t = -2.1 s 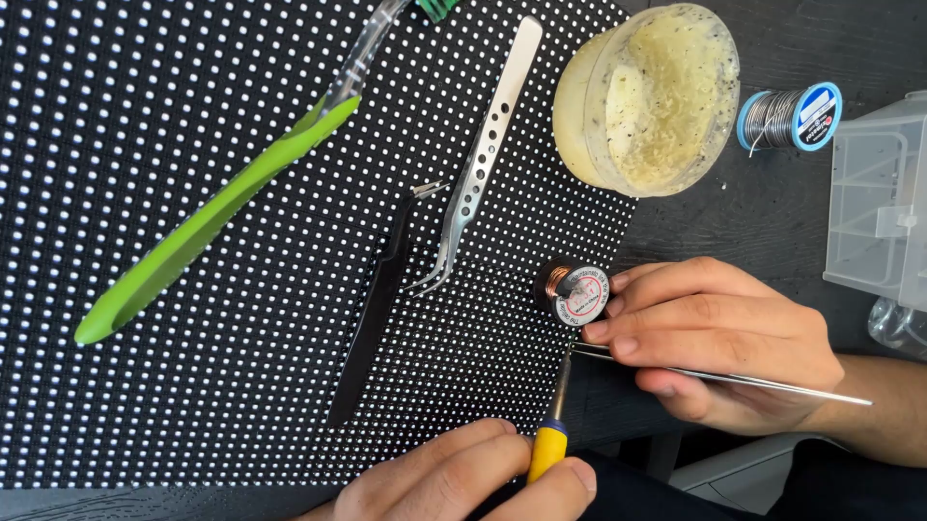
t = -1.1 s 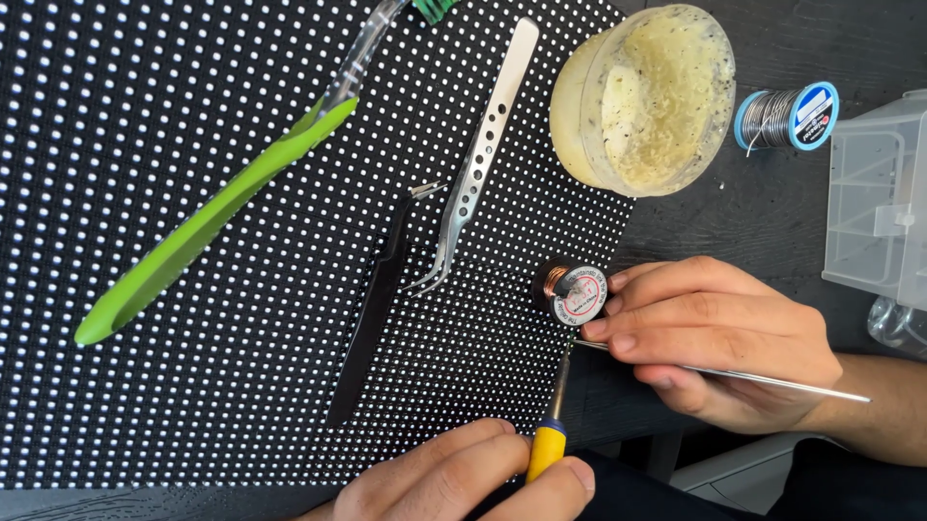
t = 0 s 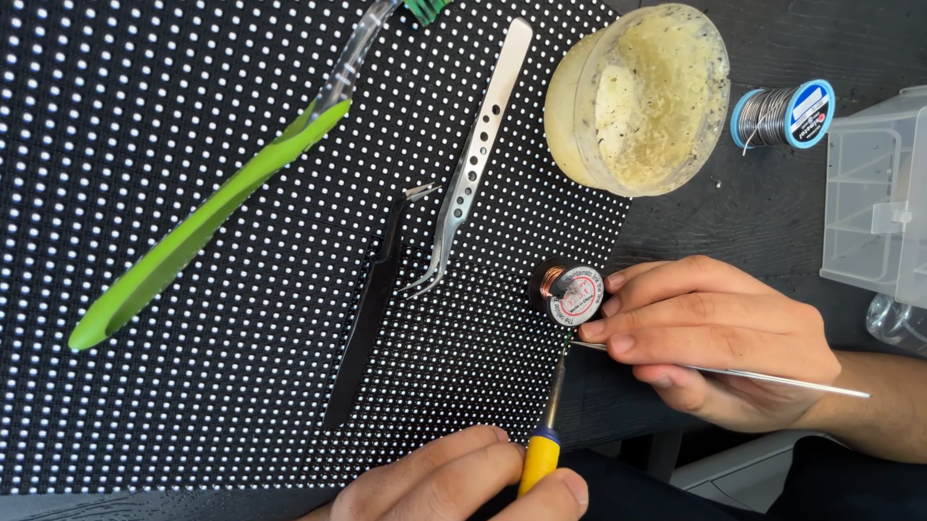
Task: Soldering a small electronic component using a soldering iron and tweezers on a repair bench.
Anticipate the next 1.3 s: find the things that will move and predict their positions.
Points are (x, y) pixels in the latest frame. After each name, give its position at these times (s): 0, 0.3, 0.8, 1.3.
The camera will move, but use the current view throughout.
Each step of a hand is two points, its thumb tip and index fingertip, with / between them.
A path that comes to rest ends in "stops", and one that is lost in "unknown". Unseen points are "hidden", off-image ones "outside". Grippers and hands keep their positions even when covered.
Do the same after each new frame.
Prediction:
soldering iron with yellow and blue handle: (540, 457) (541, 458) (546, 501) hidden
straight silver tweezers: (724, 372) (724, 372) (811, 376) (786, 311)
left hand: (547, 463)/(580, 472) (547, 461)/(581, 475) outside unknown
right hand: (648, 370)/(616, 347) (651, 371)/(617, 349) (735, 382)/(678, 349) (753, 337)/(847, 333)

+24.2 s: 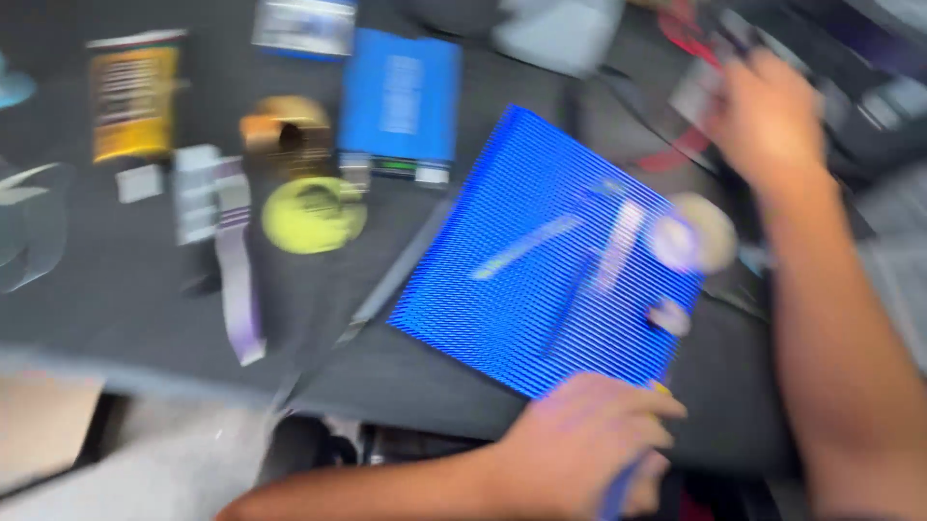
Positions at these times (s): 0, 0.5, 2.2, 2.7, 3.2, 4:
soldering iron with yellow and blue handle: (650, 420) (662, 351) (677, 356) (678, 398) (655, 395) (667, 355)
small copper wire spool with white label: (668, 317) (668, 317) (668, 317) (668, 317) (668, 317) (664, 273)
left hand: (661, 461)/(662, 444) (677, 384)/(669, 371) (688, 386)/(679, 377) (694, 454)/(680, 417) (669, 434)/(659, 414) (660, 371)/(684, 364)
right hand: (723, 106)/(727, 79) (745, 183)/(746, 175) (683, 205)/(691, 213) unknown

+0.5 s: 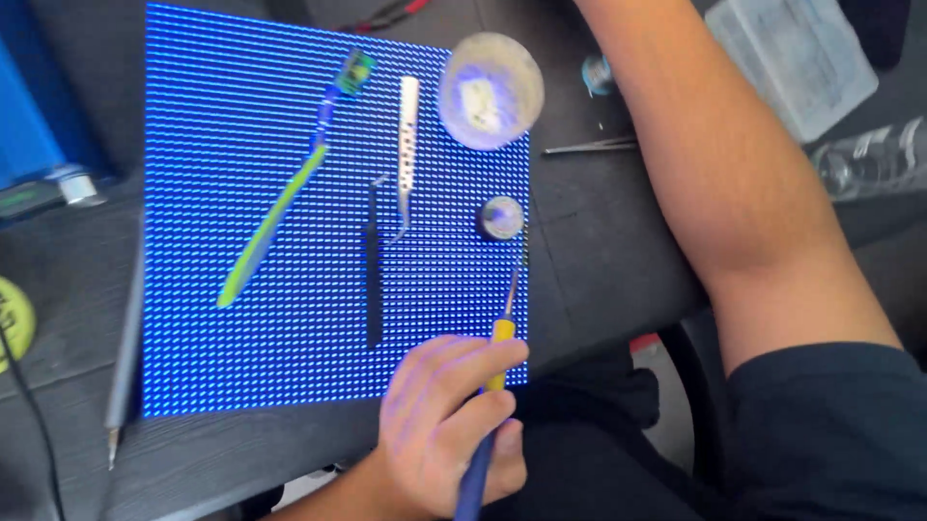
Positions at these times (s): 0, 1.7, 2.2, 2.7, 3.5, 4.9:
soldering iron with yellow and blue handle: (495, 376) (508, 384) (493, 484) (481, 466) (523, 354) (529, 323)
small copper wire spool with white label: (500, 219) (500, 219) (500, 219) (500, 219) (508, 224) (570, 199)
left hand: (518, 421)/(509, 401) (523, 432)/(519, 410) outside/(511, 495) (508, 515)/(495, 486) (519, 380)/(541, 363) (543, 329)/(547, 323)
right hand: (612, 32)/(608, 20) (568, 75)/(579, 83) unknown

